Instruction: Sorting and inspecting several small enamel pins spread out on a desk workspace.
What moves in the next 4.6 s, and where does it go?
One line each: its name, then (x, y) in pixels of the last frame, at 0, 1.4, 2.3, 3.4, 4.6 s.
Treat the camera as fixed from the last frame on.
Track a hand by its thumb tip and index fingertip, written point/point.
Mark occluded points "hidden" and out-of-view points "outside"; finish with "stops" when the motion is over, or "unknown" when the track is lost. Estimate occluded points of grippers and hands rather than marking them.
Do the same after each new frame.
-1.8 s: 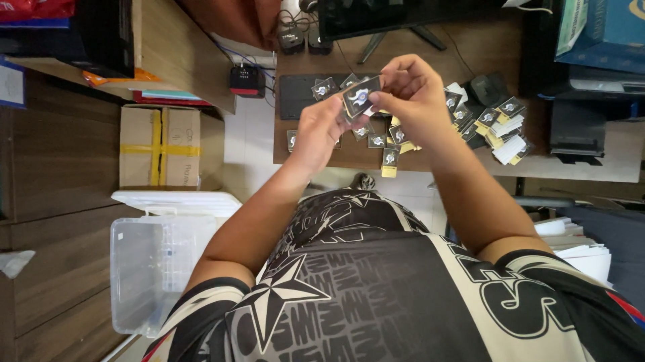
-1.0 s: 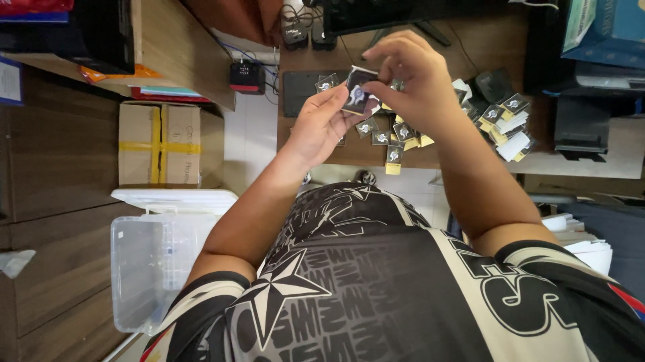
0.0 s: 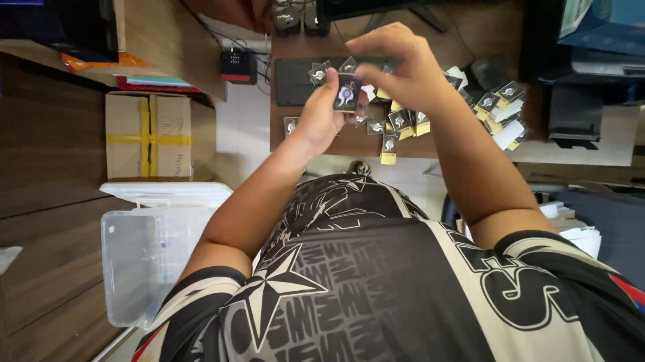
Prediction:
stack of bagged enamel pins on black cards: (347, 95) (331, 85) (297, 99) (272, 91) (306, 101)
bagged enamel pin on black card: (376, 127) (365, 77) (287, 107) (261, 94) hidden
left hand: (327, 71)/(361, 83) (308, 63)/(351, 67) (269, 77)/(311, 83) (246, 83)/(284, 74) (282, 92)/(319, 88)
right hand: (358, 75)/(354, 46) (363, 86)/(365, 79) (321, 79)/(327, 62) (306, 85)/(318, 86) (308, 122)/(297, 68)

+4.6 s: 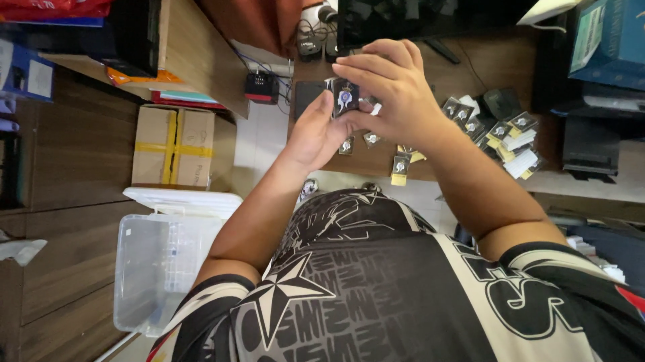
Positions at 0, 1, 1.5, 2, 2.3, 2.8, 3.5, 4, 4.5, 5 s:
stack of bagged enamel pins on black cards: (346, 98) (363, 96) (369, 92) (364, 87) (356, 91) (366, 85) (360, 87) (356, 91) (359, 87) (343, 88)
bagged enamel pin on black card: (372, 138) (372, 138) (444, 91) (430, 46) (397, 73) (401, 72) (408, 69) (416, 68) (396, 77) (387, 66)
left hand: (323, 91)/(356, 87) (339, 78)/(380, 76) (345, 75)/(385, 72) (342, 73)/(375, 59) (337, 74)/(366, 63) (353, 86)/(369, 67) (355, 90)/(367, 78) (346, 87)/(369, 83) (359, 93)/(368, 81) (344, 92)/(354, 79)
right hand: (348, 116)/(341, 65) (388, 131)/(402, 129) (391, 130)/(402, 126) (424, 57)/(428, 40) (395, 85)/(401, 61) (384, 83)/(387, 70) (386, 79)/(383, 72) (390, 76)/(389, 70) (376, 89)/(375, 74) (384, 77)/(390, 62)

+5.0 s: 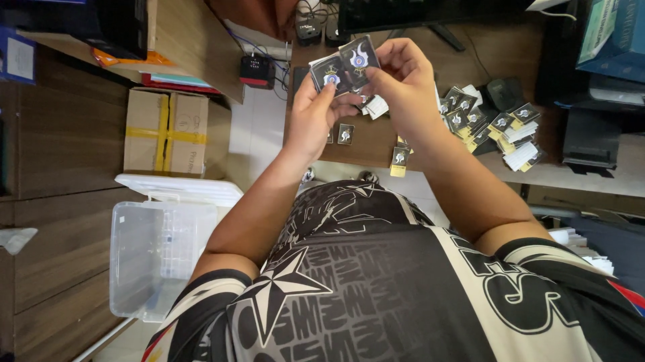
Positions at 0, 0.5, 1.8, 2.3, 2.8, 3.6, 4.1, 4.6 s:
stack of bagged enamel pins on black cards: (330, 77) (331, 86) (349, 99) (365, 86) (371, 89) (366, 90) (359, 91) (353, 96)
bagged enamel pin on black card: (359, 59) (360, 73) hidden hidden hidden hidden hidden hidden
left hand: (330, 82)/(341, 70) (316, 78)/(340, 55) (329, 84)/(365, 93) (351, 100)/(373, 101) (357, 100)/(386, 105) (349, 124)/(349, 124) (347, 125)/(347, 126) (346, 128)/(344, 129)
right hand: (369, 71)/(376, 56) (375, 66)/(378, 29) (350, 130)/(332, 70) (366, 114)/(350, 63) (374, 118)/(354, 66) (353, 124)/(352, 96) (357, 108)/(358, 103) (365, 95)/(368, 89)

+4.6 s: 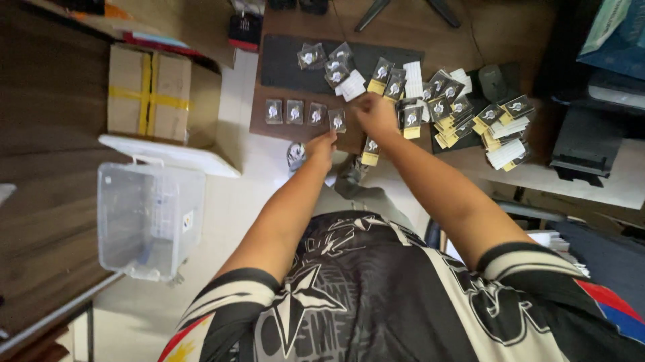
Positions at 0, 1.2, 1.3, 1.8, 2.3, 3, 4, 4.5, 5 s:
stack of bagged enamel pins on black cards: (337, 121) (382, 143) stops
small stack of bagged enamel pins: (351, 86) (351, 86) (351, 86) (405, 90) (403, 85) (365, 82) (348, 108) (346, 111) (347, 95)
bagged enamel pin on black card: (338, 74) (338, 74) (338, 74) (338, 74) (338, 74) (338, 74) (338, 74) (396, 87) (396, 72)
left hand: (335, 132)/(333, 133) (358, 162)/(359, 158) (355, 162)/(357, 158) (348, 156)/(348, 156) (347, 147)/(351, 148) (359, 88)/(370, 98) (337, 104)/(358, 97) (334, 102)/(356, 97) (333, 91)/(358, 87)
right hand: (356, 109)/(360, 102) (399, 124)/(402, 109) (395, 135)/(408, 114) (413, 91)/(429, 81) (418, 83)/(422, 88) (376, 122)/(383, 111) (389, 85)/(401, 80) (400, 88)/(409, 86) (408, 72)/(417, 67)

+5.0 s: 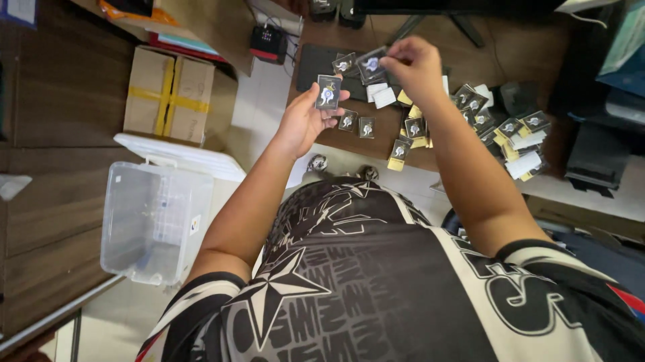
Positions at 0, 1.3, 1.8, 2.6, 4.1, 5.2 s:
small stack of bagged enamel pins: (328, 93) (355, 99) (354, 99) (313, 103) (319, 78) (332, 97)
bagged enamel pin on black card: (384, 98) hidden hidden (383, 91) (322, 83) hidden
left hand: (313, 84)/(337, 79) (339, 90)/(365, 93) (337, 86)/(364, 89) (297, 94)/(325, 89) (303, 82)/(322, 50) (321, 88)/(346, 81)
right hand: (383, 61)/(391, 56) (350, 126)/(350, 68) (350, 127)/(340, 75) (387, 99)/(384, 81) (341, 105)/(350, 106) (377, 95)/(377, 74)

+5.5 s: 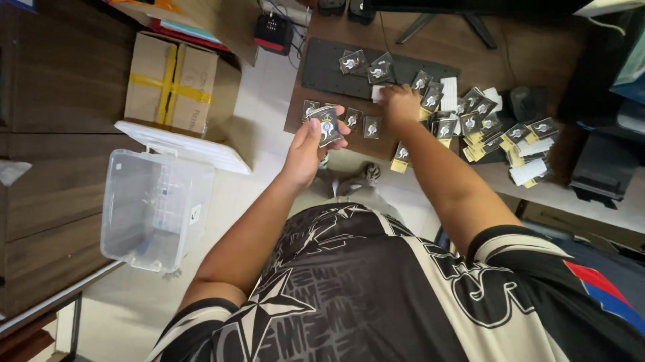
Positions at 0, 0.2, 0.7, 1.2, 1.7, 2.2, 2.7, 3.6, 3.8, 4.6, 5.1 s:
small stack of bagged enamel pins: (324, 126) (318, 127) (314, 120) (329, 122) (340, 142) (344, 141) (343, 140) (351, 156) (350, 156) (349, 132) (348, 120)
bagged enamel pin on black card: (379, 94) (376, 91) (368, 78) (341, 134) hidden hidden hidden hidden hidden hidden hidden
left hand: (313, 119)/(338, 112) (308, 120)/(333, 113) (298, 113)/(326, 104) (310, 110)/(339, 112) (316, 121)/(355, 129) (321, 116)/(360, 131) (319, 113)/(355, 121) (349, 149)/(373, 138) (335, 145)/(367, 147) (328, 113)/(366, 121) (347, 121)/(364, 114)
right hand: (382, 102)/(382, 91) (385, 95)/(379, 87) (377, 86)/(374, 71) (357, 123)/(354, 106) (362, 144)/(333, 134) (344, 134)/(343, 114) (344, 168)/(325, 116) (358, 148)/(346, 132) (357, 148)/(344, 136) (353, 157)/(335, 113) (360, 159)/(343, 105)

